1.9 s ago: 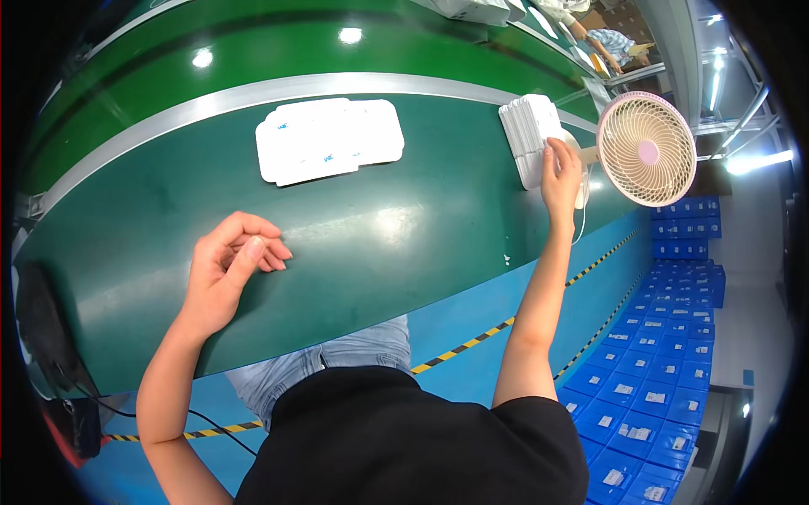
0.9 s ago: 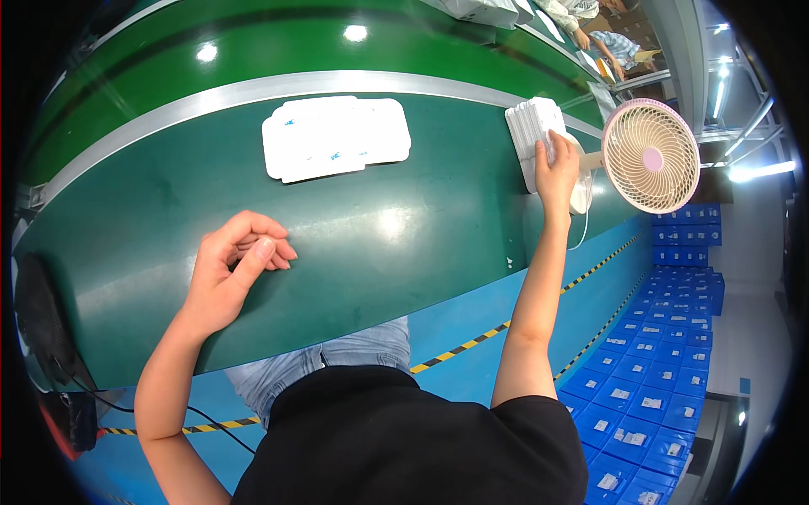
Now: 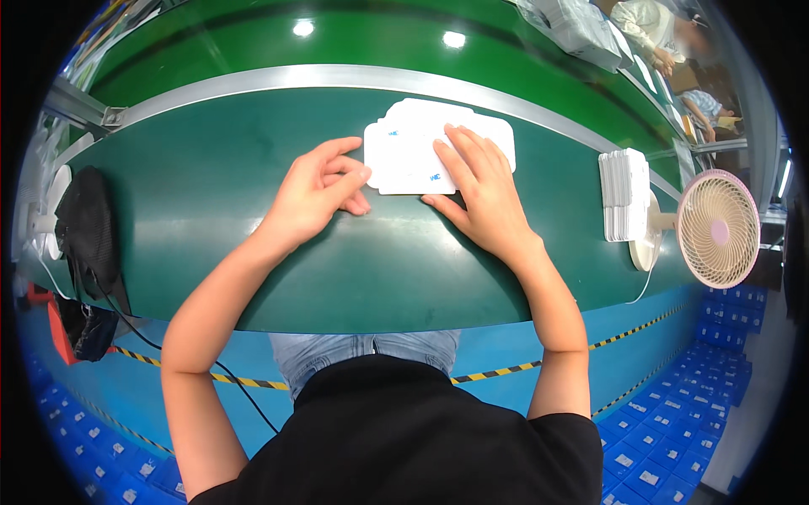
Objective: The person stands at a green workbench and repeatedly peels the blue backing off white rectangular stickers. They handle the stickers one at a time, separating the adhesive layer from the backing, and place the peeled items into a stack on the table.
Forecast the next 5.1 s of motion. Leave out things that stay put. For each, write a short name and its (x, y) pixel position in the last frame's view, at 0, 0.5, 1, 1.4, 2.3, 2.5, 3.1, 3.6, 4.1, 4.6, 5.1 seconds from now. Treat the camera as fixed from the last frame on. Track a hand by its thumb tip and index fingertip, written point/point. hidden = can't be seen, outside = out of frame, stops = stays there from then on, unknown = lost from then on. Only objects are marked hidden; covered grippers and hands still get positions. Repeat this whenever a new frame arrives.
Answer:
white 3M adhesive sheets: (427, 162) (427, 172) (426, 176) (427, 173) (427, 169) (428, 169) (449, 195) (441, 233) (444, 237) (440, 230) (426, 243)
left hand: (366, 170)/(359, 146) (375, 166)/(371, 155) (372, 175)/(369, 156) (370, 173)/(368, 154) (369, 168)/(370, 131) (370, 173)/(373, 154) (362, 202)/(368, 199) (363, 236)/(386, 197) (373, 238)/(381, 231) (370, 236)/(373, 232) (364, 230)/(359, 236)
right hand: (427, 200)/(439, 145) (445, 190)/(468, 133) (447, 189)/(464, 138) (468, 175)/(474, 144) (476, 177)/(471, 158) (478, 180)/(470, 168) (509, 225)/(522, 163) (506, 229)/(507, 187) (507, 227)/(504, 199) (496, 229)/(500, 190) (478, 231)/(480, 220)

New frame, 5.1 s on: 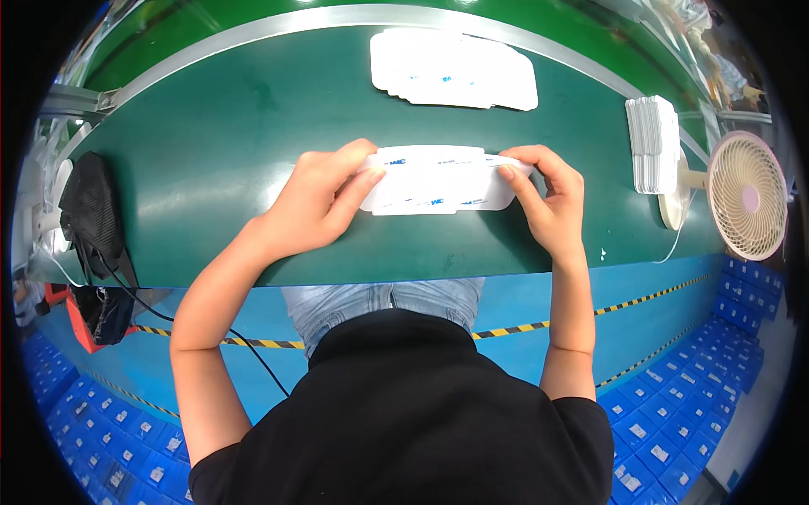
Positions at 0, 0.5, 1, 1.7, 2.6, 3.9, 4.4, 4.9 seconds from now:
white 3M adhesive sheets: (442, 179) (436, 194) (434, 201) (434, 218) (424, 215) (427, 212) (423, 214) (420, 219)
left hand: (373, 170)/(369, 177) (390, 183)/(384, 194) (400, 164)/(400, 157) (373, 210)/(373, 195) (429, 283)/(426, 189) (415, 260)/(402, 176) (392, 252)/(380, 188) (370, 231)/(365, 181)
right hand: (501, 171)/(503, 158) (458, 161)/(462, 154) (447, 165)/(457, 164) (459, 216)/(445, 188) (451, 221)/(447, 187) (460, 225)/(457, 193) (416, 283)/(418, 247) (422, 278)/(421, 247)

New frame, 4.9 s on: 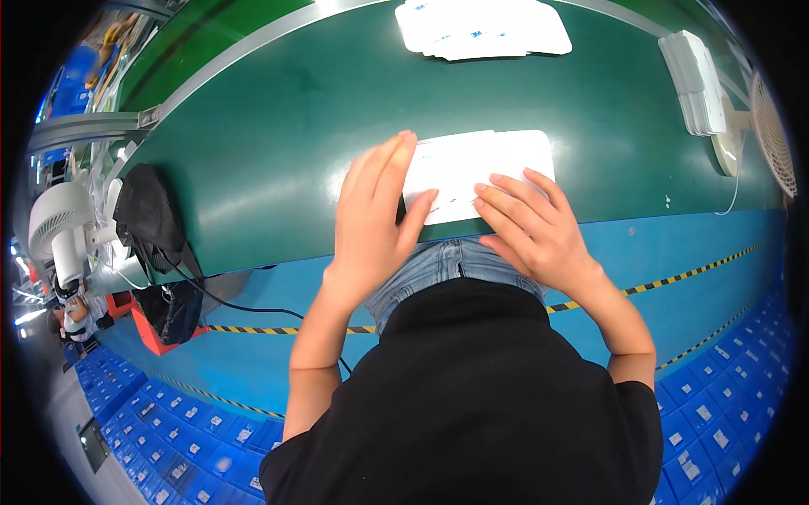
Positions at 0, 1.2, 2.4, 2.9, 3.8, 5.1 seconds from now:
white 3M adhesive sheets: (478, 175) (489, 174) (487, 157) (476, 151) (475, 161) (472, 160)
left hand: (429, 193)/(416, 142) (431, 137)/(426, 142) (457, 212)/(468, 203) (466, 200)/(470, 195) (478, 252)/(460, 194) (463, 249)/(459, 193)
right hand: (488, 238)/(483, 204) (511, 220)/(503, 215) (504, 202)/(497, 199) (489, 192)/(498, 166) (513, 176)/(523, 146) (486, 189)/(491, 147)

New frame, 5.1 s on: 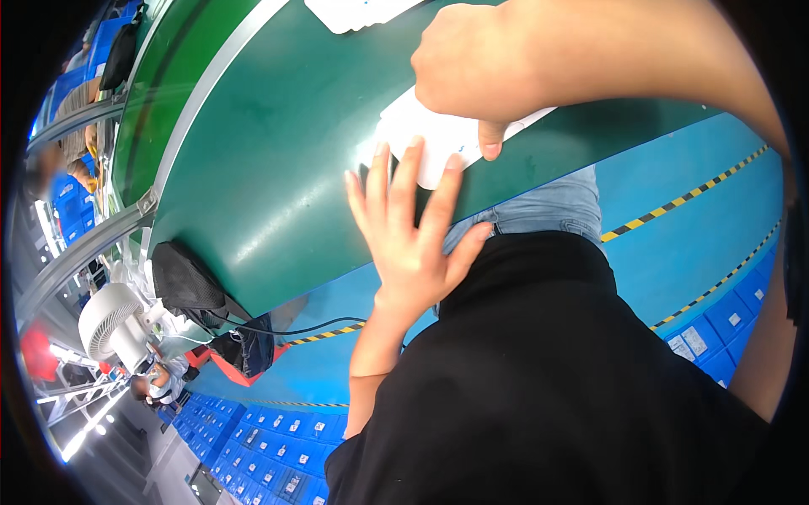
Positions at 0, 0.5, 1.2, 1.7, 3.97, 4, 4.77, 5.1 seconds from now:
left hand: (488, 220)/(460, 162) (473, 189)/(479, 155) (449, 207)/(452, 175) (449, 209)/(449, 185) (357, 89)/(386, 82) (362, 91)/(391, 85) (370, 91)/(397, 89) (364, 88)/(396, 90)
right hand: (491, 145)/(480, 95) (519, 131)/(500, 97) (512, 136)/(506, 95) (526, 127)/(533, 96) unknown

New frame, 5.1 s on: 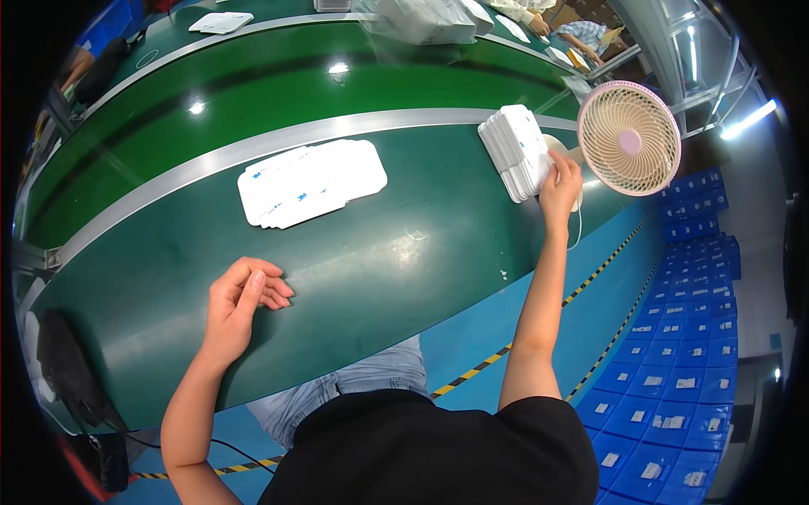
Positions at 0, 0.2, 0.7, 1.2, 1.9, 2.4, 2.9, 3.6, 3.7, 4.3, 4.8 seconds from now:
white 3M adhesive sheets: (311, 188) (311, 188) (311, 188) (299, 196) (302, 216) (299, 215) (301, 233) (299, 237) (299, 238) (299, 240) (324, 283)
left hand: (259, 270)/(277, 275) (260, 270)/(278, 275) (266, 269)/(283, 272) (248, 246)/(236, 218) (261, 240)/(248, 202) (259, 234)/(241, 195) (263, 254)/(258, 213) (263, 256)/(263, 230) (266, 257)/(267, 233) (263, 254)/(266, 238) (294, 280)/(296, 276)
right hand: (551, 166)/(548, 152) (543, 171)/(531, 155) (438, 158)/(438, 136) (321, 216)/(314, 173) (332, 229)/(327, 175) (337, 215)/(324, 172) (340, 234)/(340, 179) (343, 224)/(330, 207) (344, 224)/(331, 207) (341, 224)/(329, 207) (338, 249)/(338, 242)

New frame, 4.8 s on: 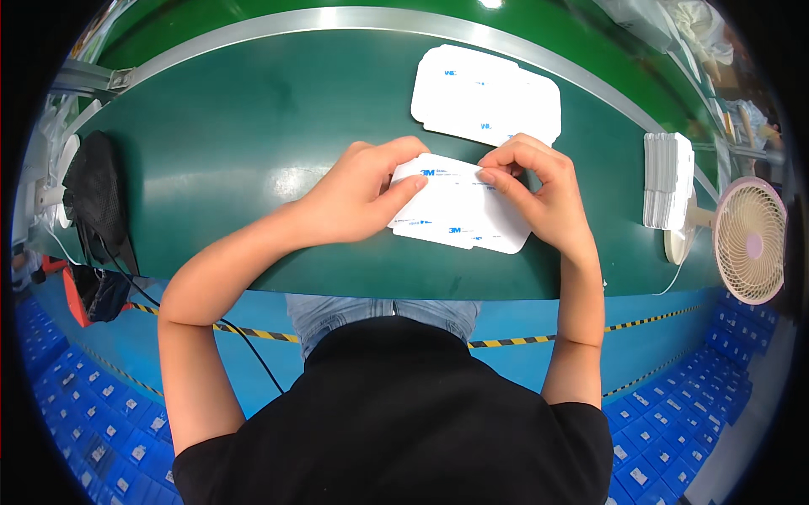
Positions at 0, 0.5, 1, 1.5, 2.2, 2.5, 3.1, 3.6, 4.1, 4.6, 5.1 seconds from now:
white 3M adhesive sheets: (460, 203) (442, 225) (434, 236) (434, 244) (430, 237) (429, 237) (430, 244) (423, 246) (439, 234) (442, 247) (447, 250)
left hand: (418, 183)/(420, 178) (419, 185)/(416, 181) (413, 196)/(411, 189) (376, 220)/(395, 205) (433, 257)/(436, 210) (443, 264)/(434, 211) (416, 258)/(409, 206) (444, 306)/(409, 214) (437, 307)/(414, 218) (405, 291)/(410, 275) (394, 275)/(398, 276)
right hand: (484, 175)/(487, 167) (457, 191)/(465, 186) (451, 200)/(457, 192) (458, 232)/(450, 218) (457, 243)/(450, 221) (454, 247)/(449, 212) (450, 255)/(452, 219) (421, 286)/(458, 227) (432, 284)/(434, 255) (439, 297)/(433, 284) (455, 290)/(451, 282)

